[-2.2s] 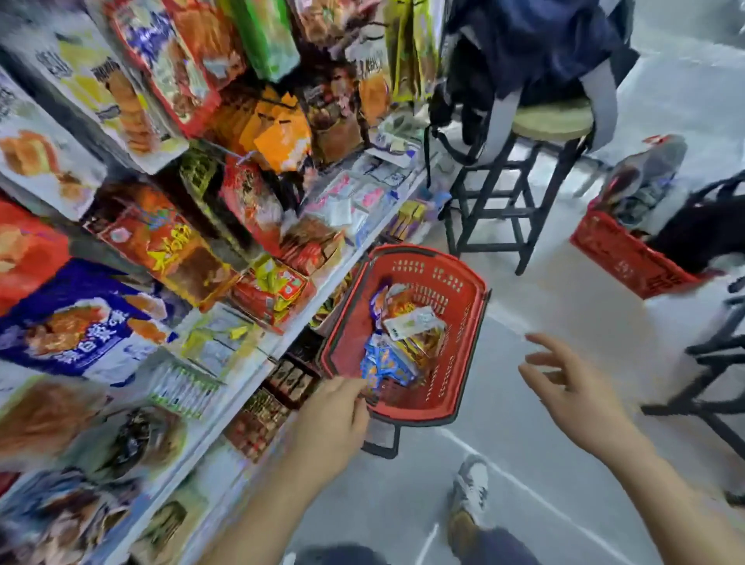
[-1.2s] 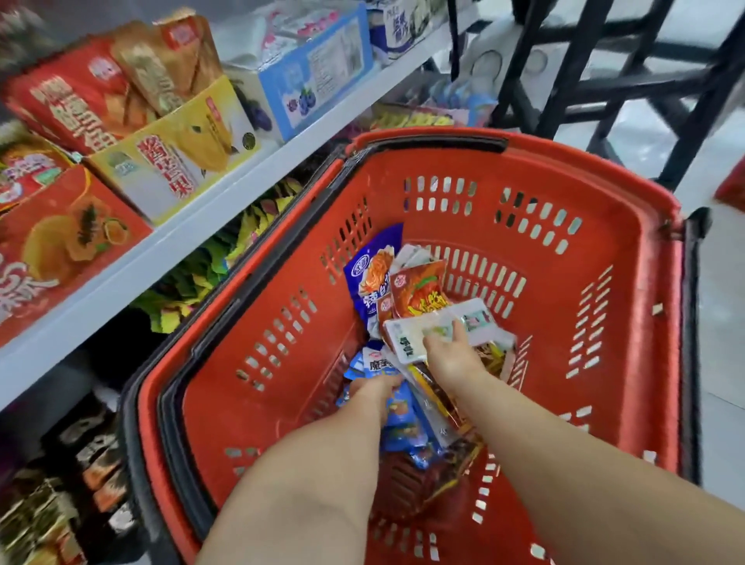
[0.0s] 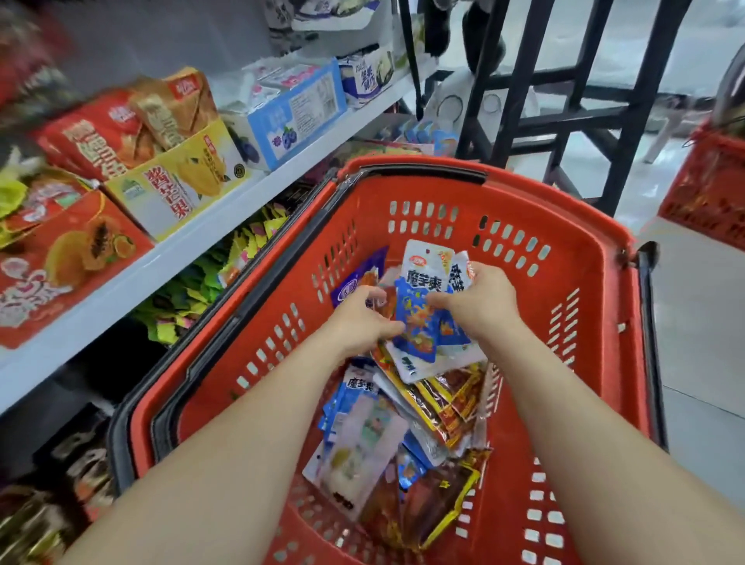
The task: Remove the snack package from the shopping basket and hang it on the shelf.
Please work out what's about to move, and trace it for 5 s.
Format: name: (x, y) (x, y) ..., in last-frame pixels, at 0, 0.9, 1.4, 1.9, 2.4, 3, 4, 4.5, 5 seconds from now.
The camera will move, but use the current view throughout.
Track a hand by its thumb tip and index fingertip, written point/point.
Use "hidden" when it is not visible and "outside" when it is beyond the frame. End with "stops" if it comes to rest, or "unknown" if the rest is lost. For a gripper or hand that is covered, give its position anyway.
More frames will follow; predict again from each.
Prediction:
white snack packet with green label: (361, 448) (336, 403) (311, 359) (270, 370) hidden hidden hidden hidden hidden
white snack packet with green label: hidden hidden (323, 296) (294, 284) hidden hidden hidden hidden hidden
blue konjac snack packet: (421, 301) (438, 271) (395, 293) (356, 299) hidden hidden hidden hidden hidden
blue konjac snack packet: (458, 303) (474, 265) (453, 276) (427, 259) hidden hidden hidden hidden hidden
left hand: (403, 325)/(389, 301) (360, 331)/(363, 342) (297, 276)/(309, 288) (261, 235)/(266, 259) outside unknown
right hand: (427, 295)/(438, 286) (449, 261)/(461, 247) (410, 292)/(399, 257) (392, 307)/(366, 250) unknown

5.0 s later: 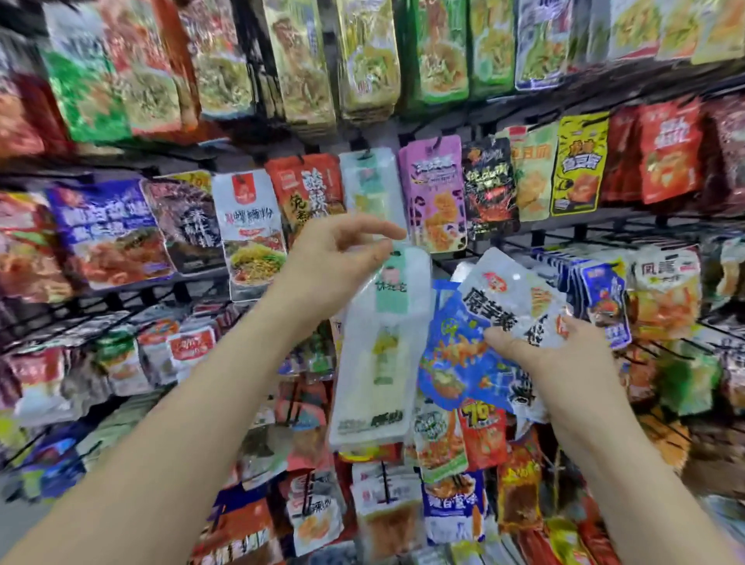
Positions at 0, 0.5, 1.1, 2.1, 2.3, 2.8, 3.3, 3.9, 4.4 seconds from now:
white snack packet with green label: (382, 347) (369, 214) (371, 197) (378, 161) (378, 161) (378, 161) hidden hidden hidden
white snack packet with green label: (572, 247) (459, 199) (392, 213) (424, 201) (411, 207) (392, 195) (373, 212) (371, 207) (367, 217)
white snack packet with green label: hidden hidden hidden hidden hidden hidden (440, 208) (436, 209) (423, 208)
blue konjac snack packet: (442, 309) (396, 256) (385, 250) (389, 250) (384, 252) (373, 259) (408, 259) (408, 260) (395, 260)
blue konjac snack packet: (475, 332) (439, 266) (426, 254) (429, 255) (416, 261) (414, 268) (446, 272) (449, 271) (433, 273)
blue konjac snack packet: (530, 355) (487, 260) (470, 235) (479, 236) (466, 241) (462, 259) (490, 270) (493, 273) (479, 270)
left hand: (391, 242)/(407, 237) (355, 148)/(359, 141) (360, 133)/(376, 131) (427, 200)/(418, 225) (411, 199)/(411, 196) (377, 163)/(390, 155) (369, 130)/(370, 137) (360, 132)/(368, 141) (360, 145)/(372, 147)
right hand: (488, 328)/(516, 308) (443, 252)/(460, 229) (422, 233)/(441, 231) (435, 250)/(426, 221) (423, 258)/(415, 226) (413, 257)/(418, 242) (456, 265)/(455, 250) (454, 252)/(471, 233) (441, 251)/(463, 232)

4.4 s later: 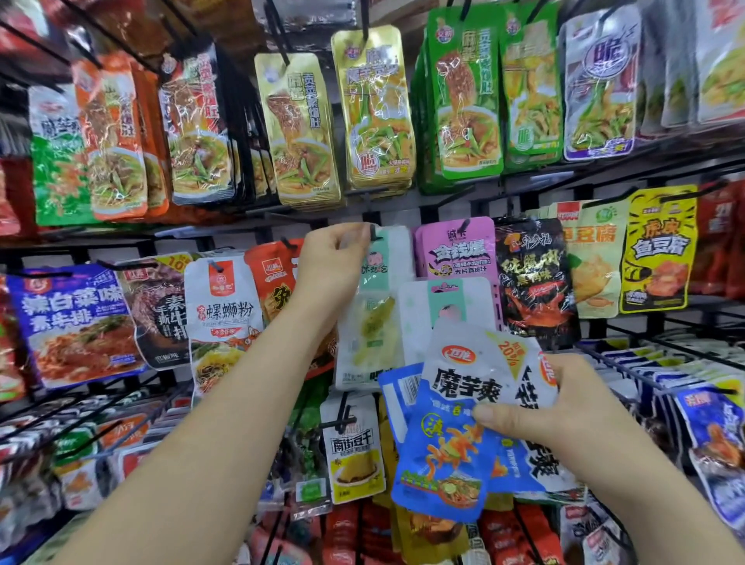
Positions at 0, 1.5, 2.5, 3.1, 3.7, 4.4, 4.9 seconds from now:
white snack packet with green label: (445, 312) (384, 310) (373, 292) (373, 292) (373, 292) hidden hidden
blue konjac snack packet: (399, 398) (369, 393) hidden hidden hidden outside outside
blue konjac snack packet: (456, 425) (425, 412) (404, 425) (307, 524) outside outside outside
blue konjac snack packet: (530, 431) (495, 418) (489, 414) (385, 480) outside outside outside
left hand: (365, 228)/(381, 229) (371, 226)/(368, 216) (441, 428)/(423, 359) (322, 480)/(323, 448) (151, 506)/(136, 472) outside outside
right hand: (468, 399)/(502, 356) (437, 382)/(478, 321) (413, 392)/(423, 303) (346, 423)/(367, 368) (163, 525)/(133, 497) (7, 429)/outside outside

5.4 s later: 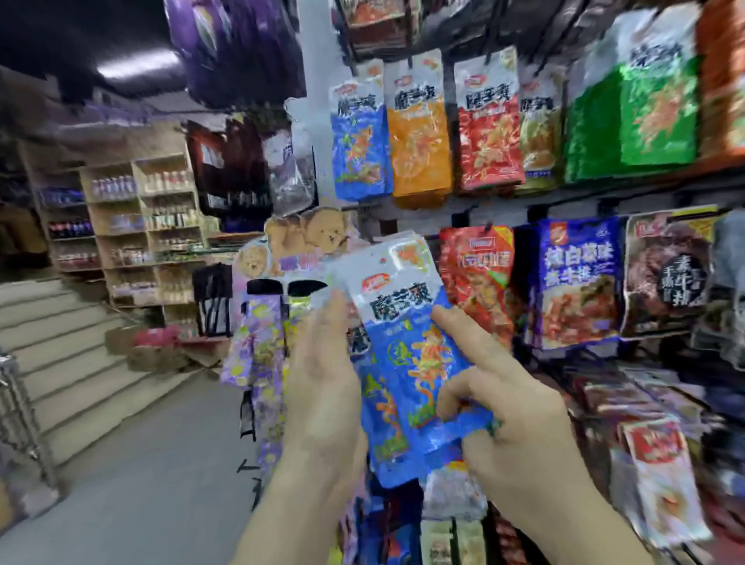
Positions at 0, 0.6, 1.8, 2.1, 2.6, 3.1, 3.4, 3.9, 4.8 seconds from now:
blue konjac snack packet: (413, 344) (423, 302) (351, 104) (348, 107) (353, 111) (352, 129) (360, 136) (345, 149) hidden
blue konjac snack packet: (382, 414) hidden (390, 124) (401, 130) (417, 114) (413, 124) (415, 118) (386, 115) (331, 111)
blue konjac snack packet: hidden (453, 191) (427, 27) (445, 40) (457, 22) (448, 28) (460, 24) (430, 22) (405, 81)
blue konjac snack packet: (510, 281) (477, 202) (462, 4) (480, 26) (482, 21) (484, 16) (499, 10) (469, 10) (441, 8)
left hand: (354, 287)/(360, 294) (418, 253)/(401, 198) (346, 6)/(344, 10) (357, 5)/(342, 19) (354, 12)/(347, 34) (354, 38)/(343, 30) (349, 64)/(345, 54) (372, 49)/(365, 51) (352, 44)/(342, 29)
right hand: (455, 402)/(436, 405) (412, 257)/(388, 249) (402, 50)/(419, 72) (412, 67)/(406, 87) (417, 47)/(404, 61) (403, 48)/(404, 88) (401, 28)/(429, 85) (410, 37)/(397, 56) (373, 37)/(371, 73)

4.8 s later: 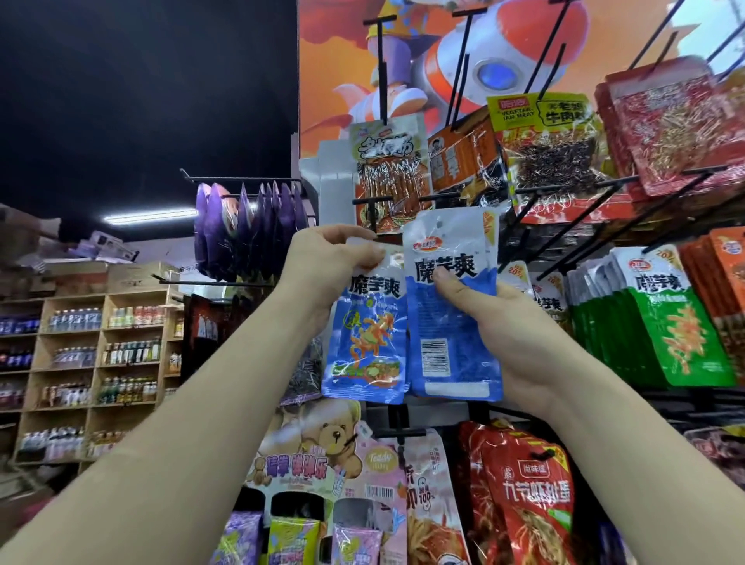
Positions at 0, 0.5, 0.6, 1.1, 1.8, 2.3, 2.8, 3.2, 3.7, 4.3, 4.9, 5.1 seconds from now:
blue konjac snack packet: (370, 324) (375, 317) (377, 319) (395, 331) stops
blue konjac snack packet: (454, 305) (451, 301) (451, 300) (462, 299) (392, 302) (372, 315) (363, 319) (369, 333) (383, 330) (369, 327) (352, 308) (357, 306)
blue konjac snack packet: (491, 250) (497, 249) (498, 249) (503, 247) (482, 302) (465, 315) (430, 323) (440, 335) (453, 320) (453, 344) (459, 353) (420, 349)
left hand: (384, 256)/(377, 244) (380, 233)/(379, 240) (375, 235)/(378, 246) (363, 247)/(362, 253) (380, 236)/(371, 226) (381, 248)/(383, 241) (380, 246)/(396, 251) (371, 261)/(365, 259) (387, 288)/(349, 270) (361, 293)/(353, 293) (342, 290)/(356, 290) (359, 277)/(370, 288)
right hand: (425, 268)/(413, 290) (425, 265)/(413, 297) (422, 261)/(409, 287) (422, 275)/(439, 300) (468, 286)/(488, 198) (459, 292)/(435, 240) (413, 295)/(394, 265) (420, 307)/(414, 259) (441, 299)/(441, 247) (445, 322)/(431, 291) (457, 307)/(425, 299) (412, 261)/(409, 305)

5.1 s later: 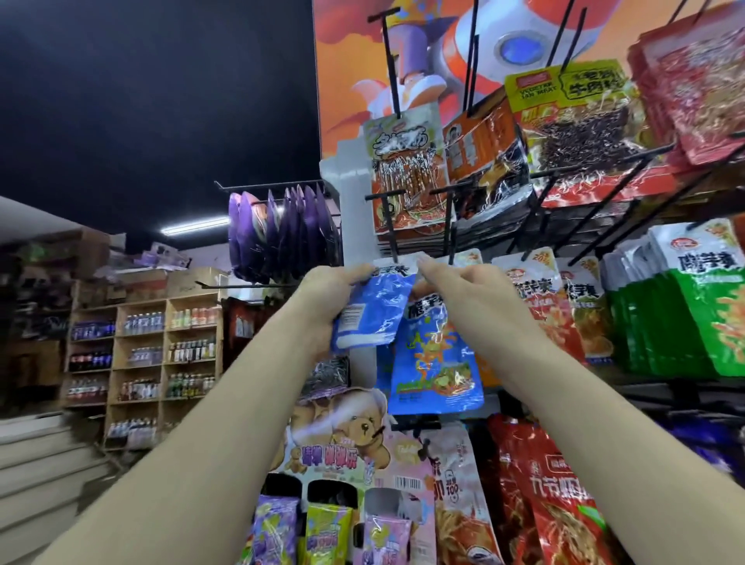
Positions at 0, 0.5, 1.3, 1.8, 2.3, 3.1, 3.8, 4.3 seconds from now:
blue konjac snack packet: (375, 303) (361, 290) (377, 287) (377, 309) (388, 306) (397, 327) hidden hidden
blue konjac snack packet: (435, 344) (420, 347) (400, 374) (446, 356) (453, 353) (467, 313) (404, 304) (396, 309)
left hand: (376, 274)/(386, 285) (371, 252)/(388, 231) (386, 203)/(403, 211) (388, 226)/(385, 221) (389, 232)/(389, 232) (394, 276)/(390, 265) (391, 227)/(387, 228) (383, 236)/(388, 239)
right hand: (422, 256)/(424, 300) (427, 298)/(407, 301) (336, 305)/(352, 261) (407, 275)/(425, 308) (415, 270)/(437, 301) (467, 266)/(449, 237) (390, 288)/(396, 243) (382, 291)/(391, 224)

